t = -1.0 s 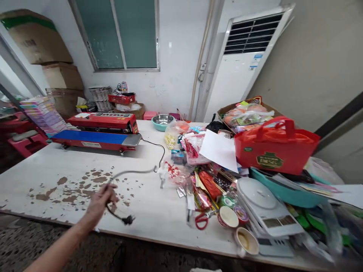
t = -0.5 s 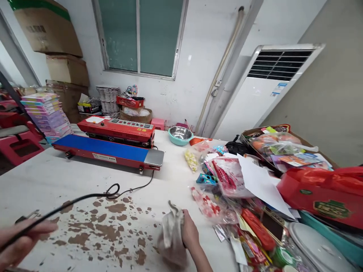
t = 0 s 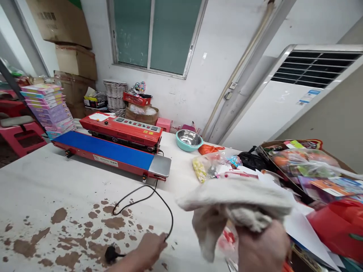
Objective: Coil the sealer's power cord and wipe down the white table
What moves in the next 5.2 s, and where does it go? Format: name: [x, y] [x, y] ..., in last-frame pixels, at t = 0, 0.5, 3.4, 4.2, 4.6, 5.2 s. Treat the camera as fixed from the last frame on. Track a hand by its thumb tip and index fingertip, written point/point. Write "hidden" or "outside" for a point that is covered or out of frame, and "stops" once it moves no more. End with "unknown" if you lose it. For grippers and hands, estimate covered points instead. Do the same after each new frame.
black power cord: [154, 192] [152, 223] [161, 236] [176, 156] [178, 131] [184, 144]
off-white wiping cloth: [230, 208] [161, 192] [83, 202] [88, 207] stops
left hand: [164, 245]/[165, 242] [162, 175]/[166, 179] [84, 198]/[89, 192] [174, 200]/[171, 176] [191, 136]/[189, 139] [182, 126]/[182, 128]
right hand: [261, 202]/[257, 185] [163, 196]/[167, 183] [171, 252]/[187, 255] [188, 166]/[192, 165] [189, 119]/[190, 117] [183, 189]/[185, 188]

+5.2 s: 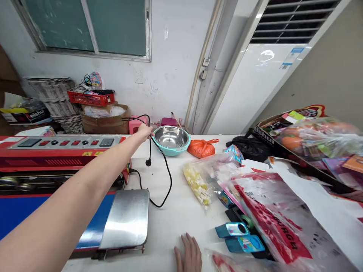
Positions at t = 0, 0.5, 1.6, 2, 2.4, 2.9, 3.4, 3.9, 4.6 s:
black power cord: [163, 155] [154, 161] [165, 164] stops
clear bag of red and white candies: [233, 264] [233, 264] [233, 264] [233, 264] [233, 264] [233, 264] outside outside outside
left hand: [153, 128]/[153, 130] [159, 131]/[158, 133] [117, 191]/[123, 191] unknown
right hand: [178, 244]/[182, 234] [159, 204]/[168, 187] [171, 188]/[178, 180] outside unknown

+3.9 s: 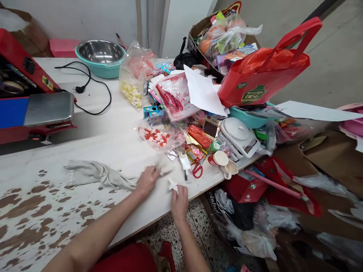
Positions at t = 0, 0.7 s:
off-white wiping cloth: [113, 178] [103, 228]
crumpled white tissue: [173, 185] [164, 177]
left hand: [155, 174]/[158, 170] [144, 213]/[150, 200]
right hand: [173, 190]/[171, 187] [163, 179]/[166, 175]

